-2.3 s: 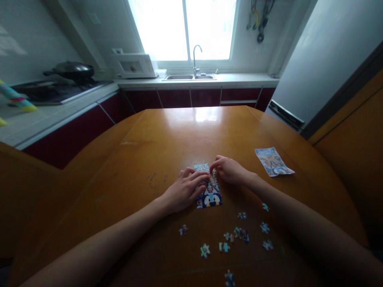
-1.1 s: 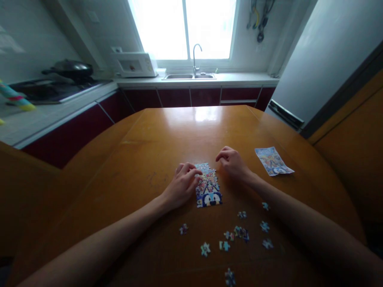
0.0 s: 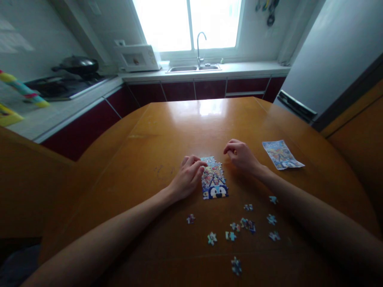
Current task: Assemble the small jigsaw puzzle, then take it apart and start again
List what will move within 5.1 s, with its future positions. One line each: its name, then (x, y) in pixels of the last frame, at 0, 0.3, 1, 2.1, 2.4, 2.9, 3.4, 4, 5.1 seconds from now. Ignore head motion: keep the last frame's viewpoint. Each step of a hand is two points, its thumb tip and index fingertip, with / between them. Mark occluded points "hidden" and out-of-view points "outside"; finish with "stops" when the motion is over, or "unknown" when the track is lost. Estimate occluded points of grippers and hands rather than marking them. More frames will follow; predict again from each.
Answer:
light blue jigsaw piece: (272, 219) (272, 219) (272, 219) (232, 157) (219, 157) (218, 159) (217, 159) (219, 155) (217, 161)
left hand: (202, 167)/(207, 167) (203, 167)/(207, 167) (203, 167)/(207, 167) (209, 175)/(215, 167) stops
right hand: (229, 151)/(225, 156) (250, 131)/(242, 136) (275, 207)/(267, 209) (229, 156)/(225, 154) (218, 157)/(216, 156) (219, 158)/(216, 159) (217, 159)/(216, 160) (220, 153)/(218, 156) (223, 160)/(216, 165)

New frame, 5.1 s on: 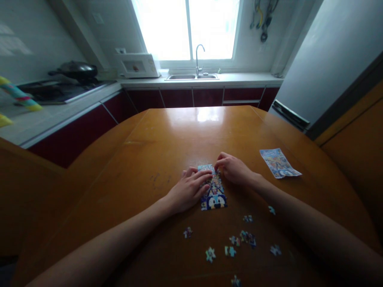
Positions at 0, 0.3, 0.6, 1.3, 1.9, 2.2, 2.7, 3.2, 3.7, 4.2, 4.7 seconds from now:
pale blue jigsaw piece: (272, 192) (272, 192) (272, 192) (272, 192) (272, 192) (272, 192) (271, 196) (250, 173) (216, 159) (215, 165) (214, 166)
left hand: (210, 186)/(215, 177) (207, 181)/(212, 175) (201, 174)/(206, 170) (200, 174)/(203, 172) (201, 174)/(204, 173) (201, 174)/(204, 173) (201, 175)/(204, 176) (202, 177)/(208, 171) (206, 182)/(213, 172) (209, 185)/(214, 175) (209, 185)/(214, 174)
right hand: (222, 169)/(215, 173) (223, 169)/(216, 173) (228, 161)/(220, 164) (282, 182)/(272, 183) (283, 198)/(276, 196) (275, 191)/(268, 189) (271, 194)/(273, 195) (250, 173)/(253, 174) (217, 158)/(214, 159) (216, 163)/(214, 163) (216, 163)/(214, 164)

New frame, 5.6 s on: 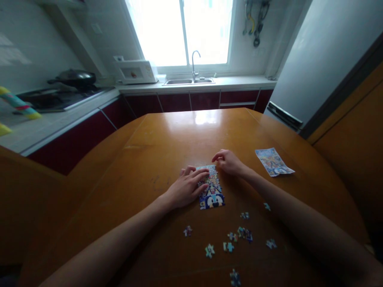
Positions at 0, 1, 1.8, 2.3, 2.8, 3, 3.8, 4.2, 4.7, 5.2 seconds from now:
left hand: (208, 185)/(211, 176) (202, 179)/(206, 171) (200, 176)/(204, 169) (200, 177)/(205, 171) stops
right hand: (219, 159)/(213, 162) (218, 166)/(210, 168) (225, 143)/(215, 146) (236, 180)/(230, 183) (240, 190)/(237, 191) (243, 186)/(241, 187) (244, 188)/(243, 189) (253, 180)/(253, 182) (248, 195)/(248, 196) (255, 233)/(254, 234)

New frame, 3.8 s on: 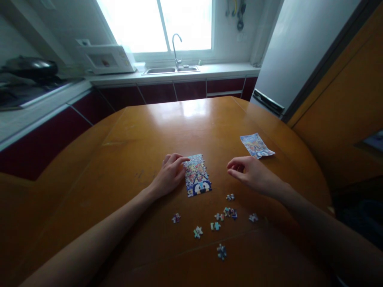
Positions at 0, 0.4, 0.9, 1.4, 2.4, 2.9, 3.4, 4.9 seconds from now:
dark blue and orange jigsaw piece: (233, 214) (233, 214) (233, 214) (233, 214) (216, 183) (211, 188) stops
left hand: (185, 167)/(190, 162) (185, 167)/(189, 162) (185, 168)/(190, 162) (185, 168)/(191, 163) (197, 192)/(207, 188) (199, 196)/(208, 191) (201, 199)/(209, 190) (202, 200)/(213, 189)
right hand: (228, 173)/(227, 174) (236, 165)/(237, 167) (232, 179)/(233, 180) (239, 212)/(238, 213) (218, 183)/(214, 181) (215, 187)/(212, 190) (215, 187)/(214, 191) (225, 186)/(218, 192)

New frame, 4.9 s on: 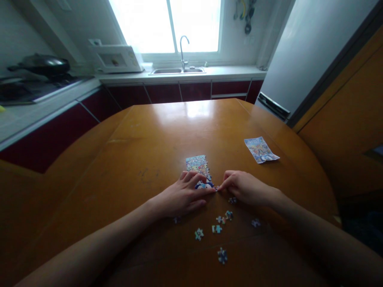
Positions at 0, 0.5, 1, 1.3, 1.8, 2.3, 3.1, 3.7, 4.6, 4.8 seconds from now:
purple and pink jigsaw piece: (177, 219) (177, 219) (177, 219) (177, 219) (177, 219) (177, 219) (208, 197) (209, 191) (215, 185) (214, 185)
left hand: (204, 202)/(215, 191) (204, 203)/(216, 191) (203, 201)/(213, 190) (204, 202)/(214, 190) (198, 205)/(201, 204) (180, 220)/(180, 218) (208, 198)/(204, 200) (209, 196)/(210, 193) (209, 203)/(214, 194) (209, 203)/(215, 195)
right hand: (228, 188)/(220, 194) (226, 188)/(217, 193) (227, 187)/(217, 192) (228, 181)/(220, 187) (233, 172)/(227, 177) (232, 173)/(227, 178) (208, 201)/(210, 199) (210, 194)/(211, 192) (216, 183)/(214, 185) (216, 183)/(213, 185)

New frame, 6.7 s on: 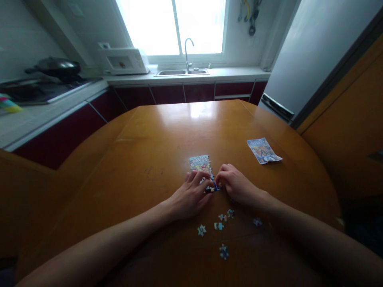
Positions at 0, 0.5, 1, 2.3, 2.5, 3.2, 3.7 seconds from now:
left hand: (209, 193)/(213, 188) (202, 181)/(206, 178) (201, 183)/(207, 180) stops
right hand: (225, 180)/(218, 186) (231, 176)/(225, 177) (232, 196)/(231, 204) (232, 208)/(232, 213) (228, 212)/(230, 217) (226, 215)/(228, 218) (225, 215)/(227, 218)

